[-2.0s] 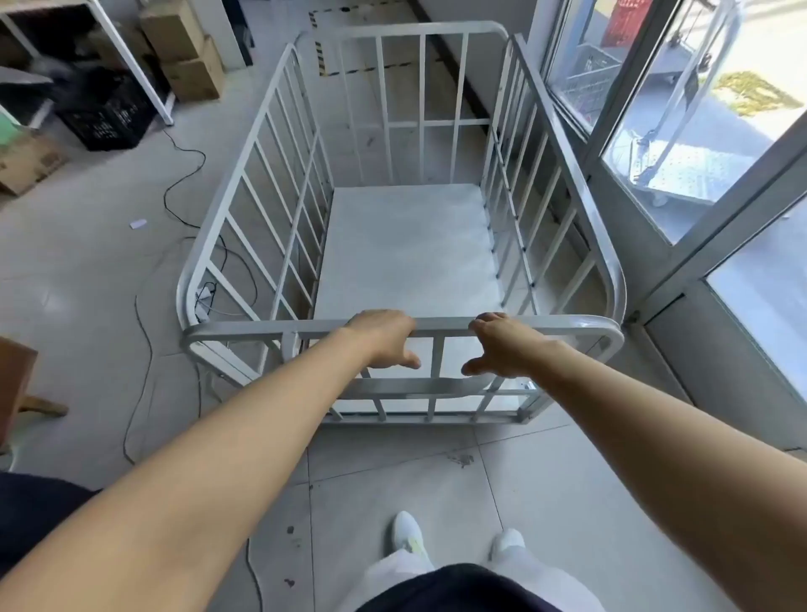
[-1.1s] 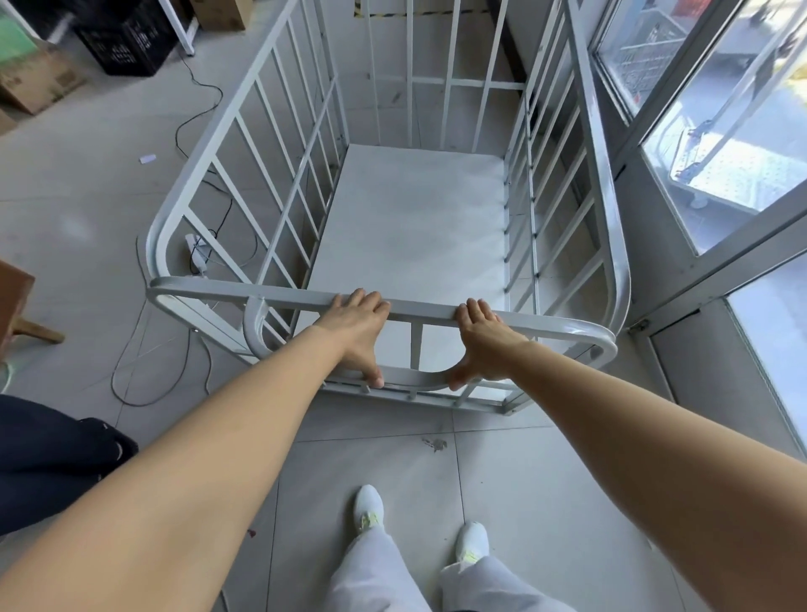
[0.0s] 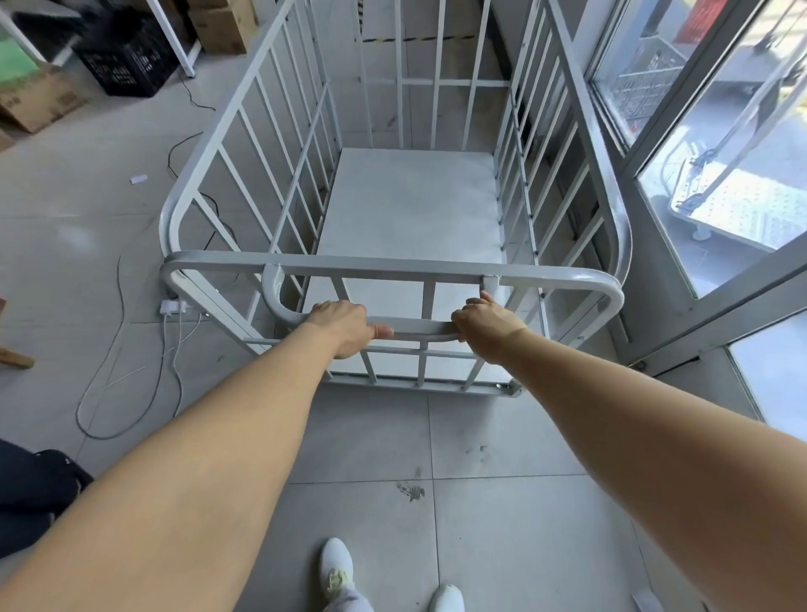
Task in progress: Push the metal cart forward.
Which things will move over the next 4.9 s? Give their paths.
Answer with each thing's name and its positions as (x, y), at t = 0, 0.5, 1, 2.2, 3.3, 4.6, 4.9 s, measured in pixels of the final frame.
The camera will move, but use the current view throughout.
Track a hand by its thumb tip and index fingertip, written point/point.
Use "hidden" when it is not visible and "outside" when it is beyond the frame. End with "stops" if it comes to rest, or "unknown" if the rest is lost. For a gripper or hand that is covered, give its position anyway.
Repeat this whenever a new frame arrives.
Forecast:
white metal cage cart: (410, 225) (424, 184) (450, 148) (428, 67) (401, 6) outside outside
left hand: (392, 325)/(352, 323) (449, 254)/(409, 257) (491, 190)/(450, 201) (448, 73)/(423, 81) outside/(376, 3) outside outside
right hand: (471, 323)/(466, 327) (517, 252)/(509, 256) (529, 196)/(534, 194) (481, 80)/(486, 82) (421, 4)/(427, 5) outside outside

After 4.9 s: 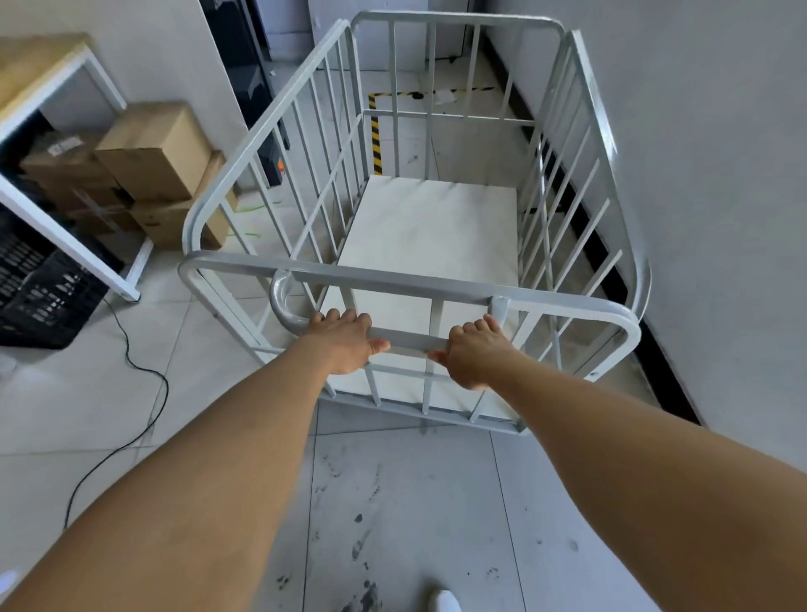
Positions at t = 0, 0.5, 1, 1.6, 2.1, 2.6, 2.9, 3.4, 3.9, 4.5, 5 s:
white metal cage cart: (431, 249) (410, 192) (434, 138) (451, 84) (462, 55) (462, 31) (463, 21) (448, 5) outside outside outside
left hand: (384, 338)/(361, 327) (384, 264)/(364, 258) (418, 192)/(398, 191) (452, 128)/(431, 130) (470, 89)/(449, 93) (465, 63)/(446, 67) (461, 48)/(443, 53) (448, 31)/(433, 37) (422, 23)/(410, 28) (412, 21)/(401, 24) outside
right hand: (433, 349)/(462, 337) (427, 273)/(454, 270) (455, 201)/(474, 200) (481, 136)/(496, 138) (495, 97)/(508, 99) (488, 68)/(499, 72) (482, 54)/(492, 58) (468, 37)/(479, 41) (441, 27)/(452, 34) (427, 26)/(440, 30) (474, 1)/outside

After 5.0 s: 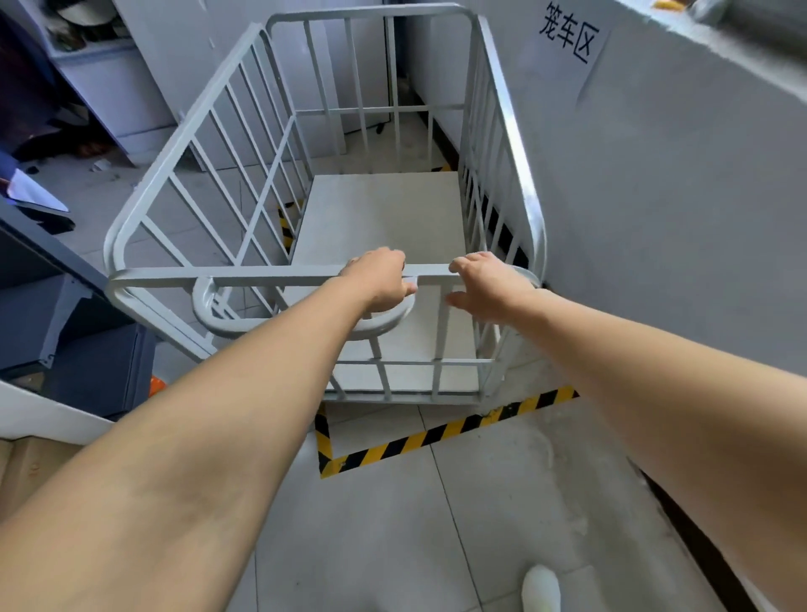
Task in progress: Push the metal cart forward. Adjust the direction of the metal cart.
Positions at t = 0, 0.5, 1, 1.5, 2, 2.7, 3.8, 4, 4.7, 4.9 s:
white metal cage cart: (376, 241) (460, 218) (466, 192) (472, 193) (473, 206) (476, 207) (475, 189) (476, 188) (376, 258) (376, 258)
left hand: (414, 281)/(395, 271) (503, 266)/(479, 259) (518, 261)/(484, 254) (516, 268)/(496, 283) (513, 263)/(494, 279) (508, 262)/(498, 276) (504, 273)/(494, 280) (503, 272)/(495, 278) (504, 256)/(480, 261) (463, 234)/(447, 238)
right hand: (444, 294)/(455, 267) (591, 247)/(580, 231) (560, 219)/(536, 208) (532, 232)/(520, 222) (534, 234)/(521, 222) (536, 235)/(525, 223) (536, 235)/(531, 219) (532, 233)/(528, 219) (527, 235)/(513, 229) (492, 232)/(480, 226)

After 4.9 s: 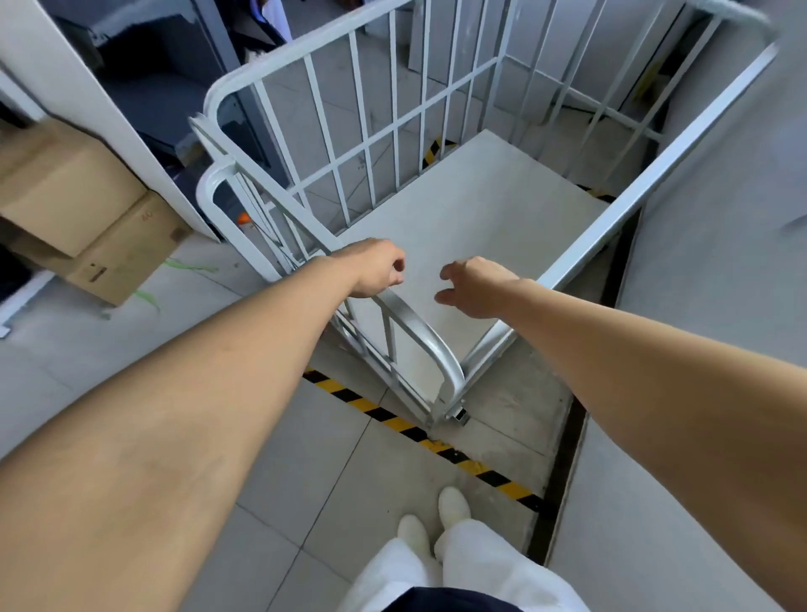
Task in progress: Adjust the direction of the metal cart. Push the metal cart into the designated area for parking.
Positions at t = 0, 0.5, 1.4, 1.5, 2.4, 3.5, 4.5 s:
white metal cage cart: (460, 240) (460, 240) (460, 240) (460, 240) (460, 240) (460, 240) (457, 222)
left hand: (402, 272)/(400, 265) (186, 185)/(191, 185) (102, 22)/(120, 26) (116, 9)/(135, 14) outside/(305, 3) (390, 14)/(399, 29) (330, 30)/(341, 38)
right hand: (436, 291)/(447, 278) (237, 199)/(262, 193) (149, 50)/(177, 62) (160, 39)/(187, 52) (279, 32)/(292, 52) (361, 36)/(359, 63) (280, 54)/(276, 38)

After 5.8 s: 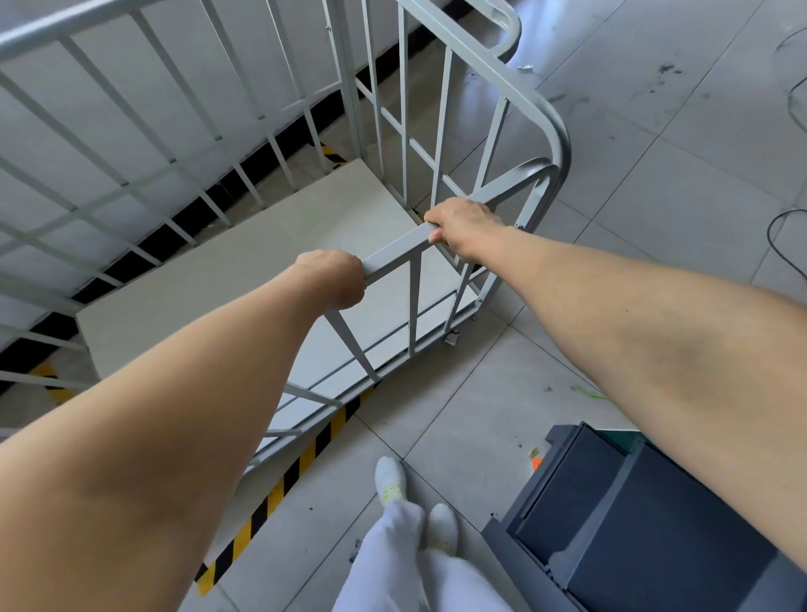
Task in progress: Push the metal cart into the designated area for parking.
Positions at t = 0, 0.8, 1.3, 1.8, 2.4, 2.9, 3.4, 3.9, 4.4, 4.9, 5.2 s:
white metal cage cart: (280, 297) (271, 289) (273, 286) (276, 281) (273, 279) (271, 280) (274, 279) (289, 280) stops
left hand: (353, 276)/(348, 286) (356, 277)/(342, 281) (359, 276)/(340, 276) (364, 272)/(343, 269) (365, 271)/(344, 268) (363, 266)/(349, 269) (372, 268)/(354, 266) (435, 153)/(420, 150) (494, 19)/(473, 31) outside outside
right hand: (454, 222)/(445, 238) (454, 230)/(444, 241) (455, 226)/(445, 237) (460, 209)/(449, 226) (449, 217)/(449, 228) (442, 223)/(444, 224) (431, 223)/(446, 223) (465, 134)/(479, 134) (520, 28)/(533, 29) outside outside

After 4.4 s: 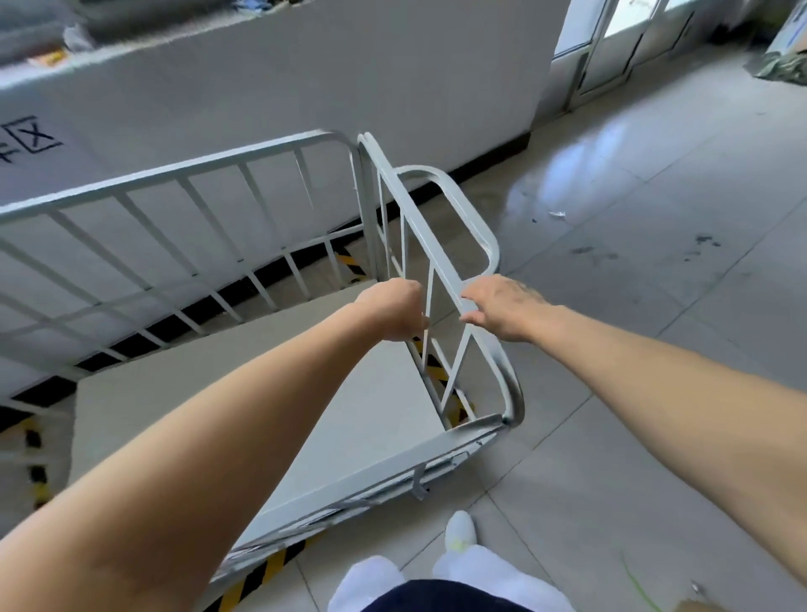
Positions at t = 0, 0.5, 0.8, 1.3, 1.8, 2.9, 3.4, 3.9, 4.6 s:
white metal cage cart: (258, 397) (258, 397) (258, 397) (258, 397) (258, 397) (406, 201) stops
left hand: (427, 316)/(409, 317) (459, 261)/(444, 263) (505, 241)/(504, 244) (499, 210)/(492, 213) (488, 185)/(478, 204) (469, 210)/(472, 232) (468, 209)/(475, 224) (469, 209)/(472, 230) (471, 211)/(465, 237)
right hand: (461, 315)/(478, 312) (481, 247)/(483, 239) (525, 213)/(512, 203) (502, 178)/(488, 173) (480, 157)/(457, 157) (450, 192)/(443, 196) (446, 189)/(444, 198) (448, 186)/(451, 194) (456, 185)/(443, 191)

